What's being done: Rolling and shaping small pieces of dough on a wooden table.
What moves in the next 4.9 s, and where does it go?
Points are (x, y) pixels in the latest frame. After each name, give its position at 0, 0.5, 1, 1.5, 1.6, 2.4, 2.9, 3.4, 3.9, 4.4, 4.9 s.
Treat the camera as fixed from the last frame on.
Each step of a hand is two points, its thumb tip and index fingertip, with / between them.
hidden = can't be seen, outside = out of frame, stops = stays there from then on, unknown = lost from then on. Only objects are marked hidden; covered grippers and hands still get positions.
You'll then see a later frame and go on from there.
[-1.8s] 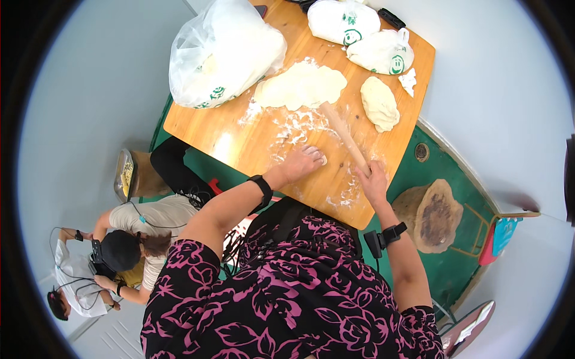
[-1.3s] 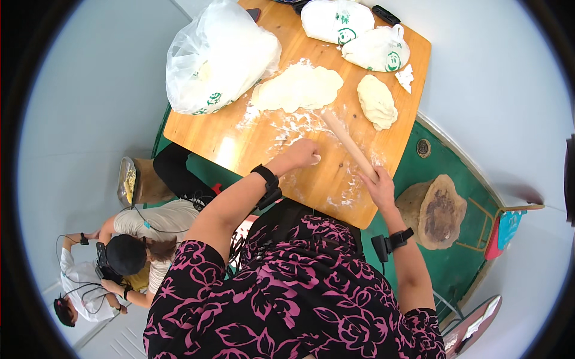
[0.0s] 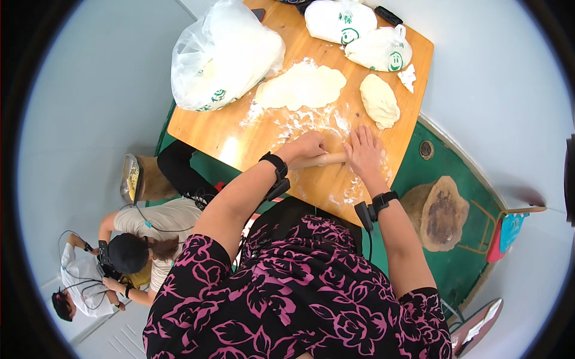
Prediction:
wooden rolling pin: (334, 159) (334, 162) (326, 175) (336, 172) (334, 177) (345, 180) (345, 183) (337, 171) (338, 170) (339, 177) (338, 180)
small round piece of dough: (324, 153) (323, 155) (321, 159) (324, 162) (320, 162) (315, 135) (311, 156) (324, 164) (324, 163) (320, 166) (323, 173)
left hand: (322, 155)/(322, 152) (320, 155)/(319, 153) (317, 154)/(316, 155) (320, 164)/(315, 160) (317, 162)/(311, 159) (312, 139)/(315, 139) (310, 154)/(312, 157) (322, 162)/(312, 163) (326, 158)/(319, 157) (317, 162)/(308, 162) (325, 174)/(319, 167)
right hand: (346, 148)/(354, 131) (343, 166)/(348, 150) (343, 179)/(347, 167) (345, 178)/(348, 164) (346, 182)/(348, 168) (359, 189)/(364, 175) (358, 191)/(363, 176) (349, 178)/(353, 163) (351, 162)/(357, 150) (350, 178)/(355, 164) (348, 188)/(352, 174)

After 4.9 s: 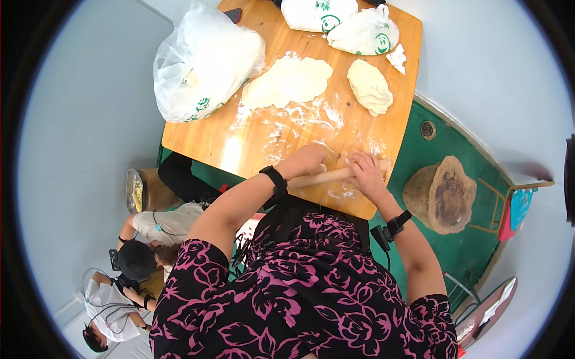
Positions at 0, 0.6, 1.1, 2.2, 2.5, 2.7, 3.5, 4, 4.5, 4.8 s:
wooden rolling pin: (338, 174) (340, 156) (338, 163) (341, 159) (341, 167) (340, 157) (338, 163) (338, 168) stops
small round piece of dough: (322, 168) (319, 160) (320, 159) (324, 153) (321, 159) (322, 153) (318, 157) stops
left hand: (324, 168)/(318, 162) (323, 150)/(309, 150) (321, 158)/(312, 158) (322, 153)/(317, 150) (319, 156)/(315, 154) (319, 153)/(313, 152) (316, 157)/(310, 156) (318, 157)/(312, 156) (319, 159)/(317, 156) (319, 156)/(317, 154)
right hand: (349, 180)/(351, 166) (342, 161)/(351, 139) (341, 172)/(350, 149) (345, 152)/(355, 133) (346, 165)/(354, 147) (345, 150)/(354, 130) (342, 168)/(346, 149) (342, 170)/(348, 149) (344, 165)/(350, 145) (346, 166)/(353, 146)

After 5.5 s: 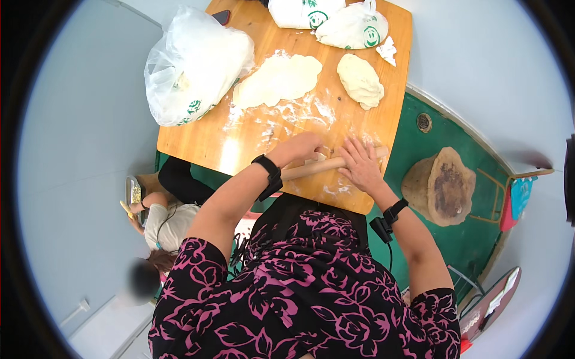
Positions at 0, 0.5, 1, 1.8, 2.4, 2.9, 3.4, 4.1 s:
small round piece of dough: (318, 158) (323, 152) (334, 156) (321, 155) (323, 160) (324, 159) (325, 158) (318, 152)
left hand: (317, 156)/(315, 151) (322, 154)/(318, 152) (332, 151)/(329, 148) (318, 154)/(314, 152) (317, 154)/(319, 154) (319, 155)/(320, 153) (322, 158)/(318, 156) (314, 151)/(316, 149)
right hand: (340, 169)/(342, 148) (338, 155)/(345, 134) (348, 174)/(350, 159) (342, 171)/(348, 150) (345, 172)/(347, 154) (342, 177)/(343, 154) (343, 181)/(344, 159) (339, 158)/(344, 136)

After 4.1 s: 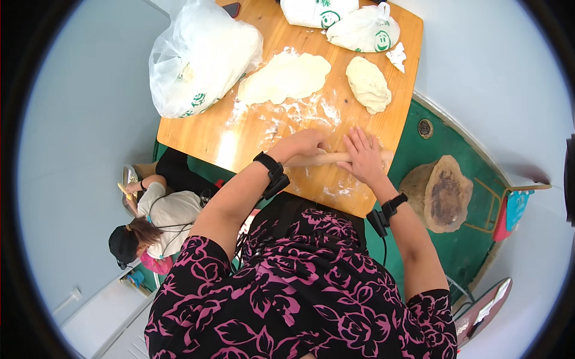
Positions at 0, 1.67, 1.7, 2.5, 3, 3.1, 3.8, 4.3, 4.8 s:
wooden rolling pin: (338, 158) (339, 168) (340, 168) (343, 155) (342, 156) (341, 165) stops
small round piece of dough: (320, 153) (307, 136) (305, 139) (324, 158) (324, 157) (326, 155) (316, 160) (317, 159) (311, 164)
left hand: (316, 151)/(318, 149) (305, 135)/(302, 129) (302, 138)/(300, 132) (322, 148)/(324, 145) (323, 146)/(324, 144) (324, 148)/(326, 145) (326, 152)/(333, 150) (313, 158)/(308, 155) (308, 158)/(306, 156)
right hand: (341, 160)/(347, 138) (347, 174)/(349, 162) (347, 175)/(349, 162) (343, 157)/(351, 134) (342, 160)/(352, 136) (342, 172)/(352, 148) (342, 171)/(346, 156) (338, 174)/(347, 151) (342, 177)/(351, 156)

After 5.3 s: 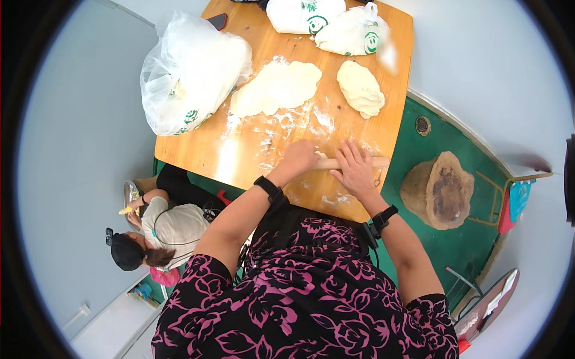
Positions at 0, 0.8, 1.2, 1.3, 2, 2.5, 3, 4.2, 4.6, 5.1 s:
wooden rolling pin: (335, 163) (332, 162) (335, 169) (336, 170) (340, 167) (337, 179) (337, 163) (336, 171) (335, 164) (334, 163)
right hand: (333, 174)/(340, 152) (334, 164)/(344, 143) (339, 175)/(341, 160) (341, 177)/(343, 162) (337, 170)/(346, 147) (344, 183)/(344, 172) (337, 170)/(343, 149) (336, 179)/(342, 159) (336, 170)/(341, 149) (334, 165)/(342, 144)

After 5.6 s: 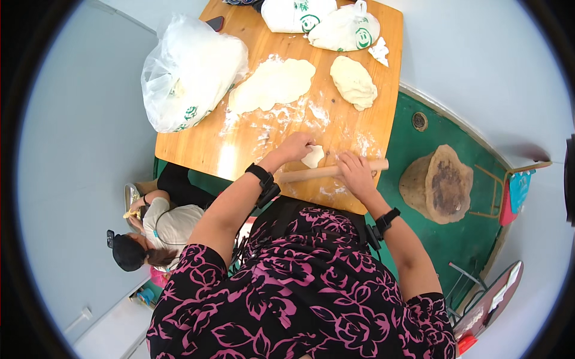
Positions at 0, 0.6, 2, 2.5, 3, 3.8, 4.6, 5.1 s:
wooden rolling pin: (333, 171) (332, 158) (334, 157) (335, 163) (331, 162) (330, 155) (328, 158) (329, 153)
right hand: (338, 177)/(341, 163) (331, 163)/(337, 142) (333, 153)/(341, 136) (337, 170)/(340, 156) (332, 168)/(333, 150) (327, 153)/(335, 131) (331, 162)/(331, 144) (326, 158)/(330, 136)

